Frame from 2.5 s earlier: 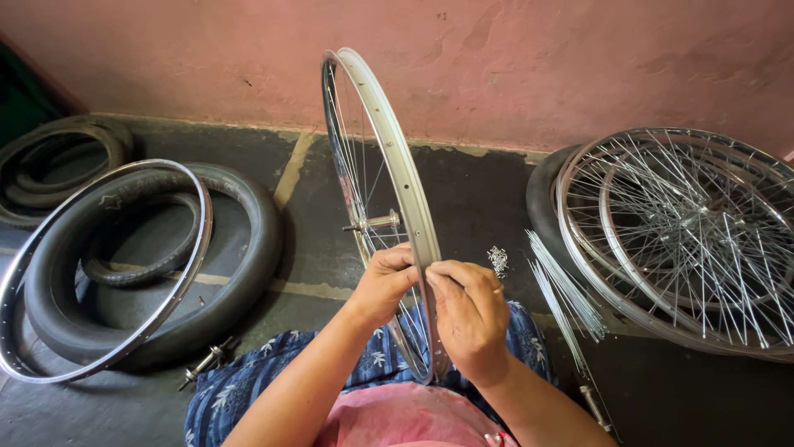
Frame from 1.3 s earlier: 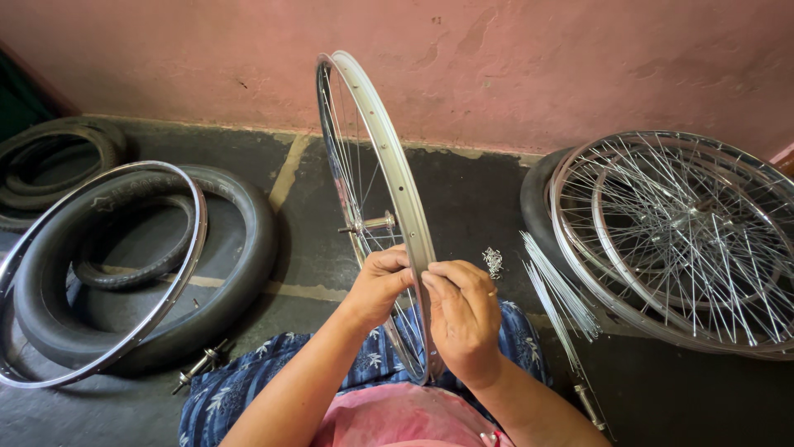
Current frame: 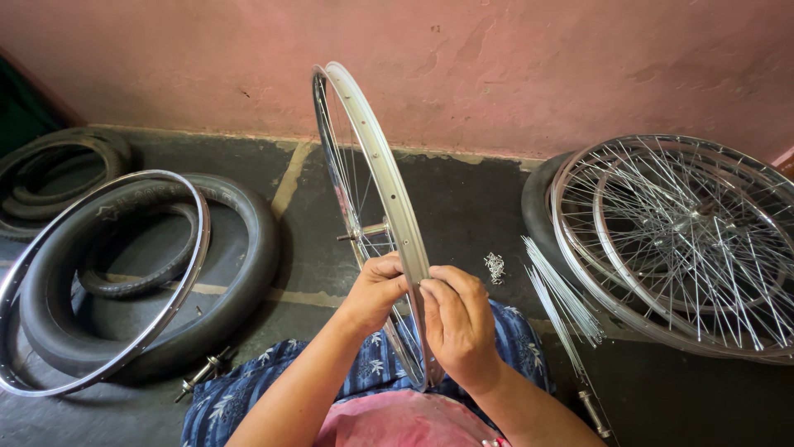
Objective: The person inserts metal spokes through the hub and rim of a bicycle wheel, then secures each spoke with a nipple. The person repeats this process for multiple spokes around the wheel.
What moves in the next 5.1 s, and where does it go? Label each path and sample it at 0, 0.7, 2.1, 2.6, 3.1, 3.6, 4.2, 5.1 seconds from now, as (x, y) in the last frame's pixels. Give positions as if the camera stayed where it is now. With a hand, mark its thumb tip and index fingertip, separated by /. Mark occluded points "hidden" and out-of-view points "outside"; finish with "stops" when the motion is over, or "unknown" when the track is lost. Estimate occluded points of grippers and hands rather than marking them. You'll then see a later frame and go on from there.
partly laced bicycle wheel: (375, 228) (386, 223) (377, 229) (343, 251) (332, 257) (322, 262) (310, 271) (327, 255)
left hand: (415, 278)/(422, 275) (428, 274)/(434, 271) (420, 292)/(431, 278) (379, 323)/(391, 313) (366, 329)/(375, 318) (357, 331)/(375, 308) (339, 348)/(370, 339) (351, 312)/(375, 291)
right hand: (426, 287)/(427, 278) (442, 280)/(447, 273) (442, 313)/(439, 292) (397, 409)/(422, 372) (384, 419)/(410, 374) (375, 428)/(399, 383) (366, 441)/(389, 393) (369, 406)/(396, 355)

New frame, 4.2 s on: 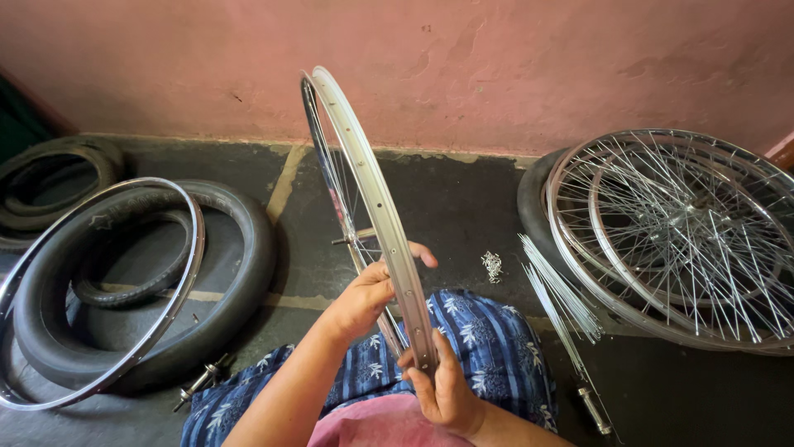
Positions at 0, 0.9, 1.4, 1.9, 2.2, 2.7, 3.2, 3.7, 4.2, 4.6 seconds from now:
partly laced bicycle wheel: (368, 230) (379, 218) (328, 209) (356, 198) (367, 199) (374, 206) (404, 234) (459, 239) (458, 203) (434, 205)
thin metal spoke: hidden hidden hidden hidden hidden hidden (675, 313) (673, 197) (646, 174) (548, 204)
left hand: (405, 282)/(424, 279) (408, 258)/(424, 244) (301, 281)/(294, 249) (348, 328)/(326, 300) (339, 284)/(305, 238) (326, 310)/(286, 243) (360, 346)/(324, 293) (414, 379)/(370, 321) (427, 329)/(388, 270) (410, 324)/(369, 268)
right hand: (415, 374)/(435, 330) (415, 347)/(437, 303) (462, 291)/(456, 274) (566, 316)/(579, 313) (591, 310)/(590, 309) (639, 327)/(642, 327) (686, 335)/(688, 326) (659, 233)/(665, 198) (622, 203)/(622, 200) (616, 200)/(597, 203)

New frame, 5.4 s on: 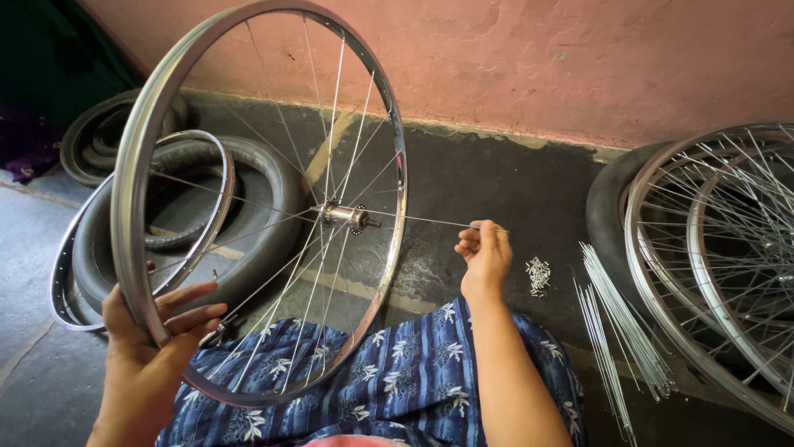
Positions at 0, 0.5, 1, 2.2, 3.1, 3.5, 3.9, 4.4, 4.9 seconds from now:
partly laced bicycle wheel: (268, 206) (271, 209) (268, 208) (297, 223) (300, 218) (298, 216) (304, 214) (305, 210) (316, 208)
thin metal spoke: (428, 220) (401, 217) (408, 216) (282, 241) (275, 221) (263, 214) (280, 206) (283, 212) (290, 231)
left hand: (193, 333)/(146, 273) (195, 347)/(150, 288) (191, 355)/(142, 294) (224, 236)/(226, 236) (180, 221)/(172, 216) (242, 206)/(174, 213) (235, 180)/(228, 163) (225, 201)/(244, 191) (213, 254)/(205, 234)
right hand: (489, 221)/(477, 223) (467, 209)/(458, 213) (480, 208)/(470, 214) (384, 233)/(384, 211) (386, 235)/(386, 214) (372, 236)/(374, 212) (381, 237)/(383, 212) stops

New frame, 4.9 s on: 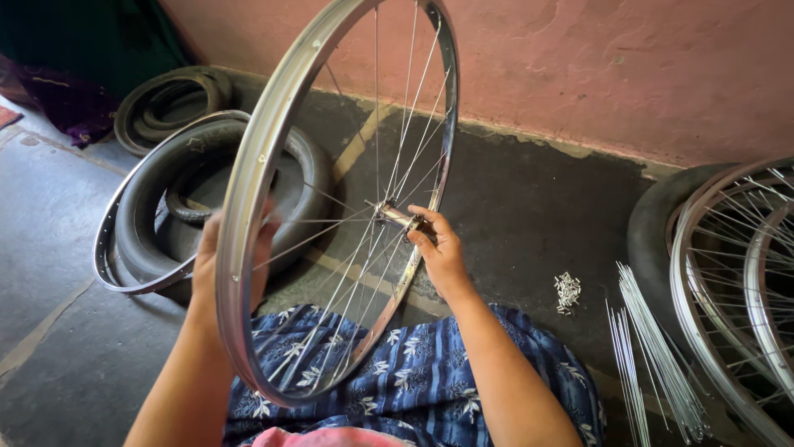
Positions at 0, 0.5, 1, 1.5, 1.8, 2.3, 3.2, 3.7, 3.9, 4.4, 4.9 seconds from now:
partly laced bicycle wheel: (342, 201) (330, 206) (333, 205) (355, 218) (348, 219) (334, 212) (271, 187) (278, 192) (275, 210) (243, 280) (259, 278)
thin metal spoke: (316, 221) (294, 241) (290, 250) (315, 256) (316, 269) (311, 242) (252, 209) (262, 217) (258, 240) hidden hidden
left hand: (244, 236)/(239, 216) (235, 345)/(250, 312) (228, 322)/(204, 229) (248, 347)/(281, 238) (245, 306)/(266, 271) (228, 302)/(230, 273) (172, 268)/(183, 230) (181, 284)/(193, 241) (192, 315)/(198, 281) outside/(258, 440) (229, 416)/(271, 402)
right hand: (407, 233)/(411, 210) (388, 241)/(383, 221) (386, 247)/(374, 234) (400, 248)/(386, 226) (394, 254)/(380, 232) (508, 224)/(513, 201) (548, 270)/(551, 272) (534, 271)/(551, 269) (527, 239)/(532, 237) (364, 429)/(364, 426) outside

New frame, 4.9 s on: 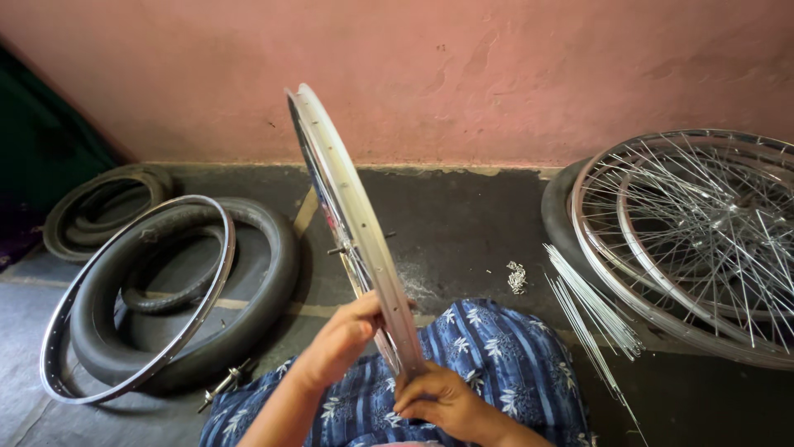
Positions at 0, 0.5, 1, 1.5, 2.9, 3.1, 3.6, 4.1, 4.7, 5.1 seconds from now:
partly laced bicycle wheel: (357, 243) (350, 243) (346, 251) (336, 254) (318, 260) (321, 259) (324, 256) (317, 259) (285, 270) (264, 267)
left hand: (376, 328)/(401, 311) (411, 309)/(414, 304) (381, 323)/(389, 317) (375, 315)/(386, 314) (361, 323)/(376, 316) (367, 315)/(381, 317) (371, 313)/(381, 316) (352, 321)/(369, 320) (319, 344)/(336, 345) (244, 338)/(250, 307)
right hand: (399, 417)/(399, 411) (393, 420)/(390, 414) (400, 434)/(396, 430) (409, 343)/(410, 331) (372, 351)/(359, 333) (380, 353)/(363, 330) (388, 360)/(396, 325) (371, 398)/(388, 351) (336, 424)/(351, 377) (304, 424)/(323, 361)

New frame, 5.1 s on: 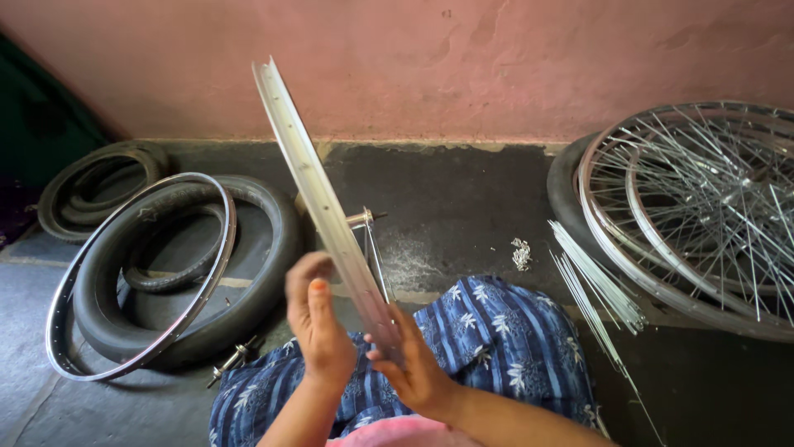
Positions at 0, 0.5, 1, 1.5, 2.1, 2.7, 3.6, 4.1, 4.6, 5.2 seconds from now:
partly laced bicycle wheel: (330, 219) (342, 210) (341, 204) (367, 190) (378, 182) (390, 173) (385, 163) (387, 163) (405, 164) (388, 181)
thin metal spoke: hidden hidden hidden hidden hidden (536, 127) (499, 171) (473, 178) (438, 178) (478, 190)
left hand: (335, 275)/(331, 250) (341, 265)/(292, 214) (334, 316)/(297, 248) (335, 302)/(312, 236) (343, 285)/(310, 215) (339, 260)/(310, 200) (344, 240)/(315, 185) (348, 243)/(322, 188) (379, 253)/(350, 196) (402, 172)/(397, 171)
right hand: (377, 362)/(389, 306) (351, 388)/(354, 364) (428, 332)/(412, 314) (593, 307)/(610, 301) (645, 284)/(650, 287) (556, 187)/(542, 169) (535, 165)/(517, 169) (510, 174)/(496, 176) (463, 178)/(455, 175) (455, 189)/(448, 176)

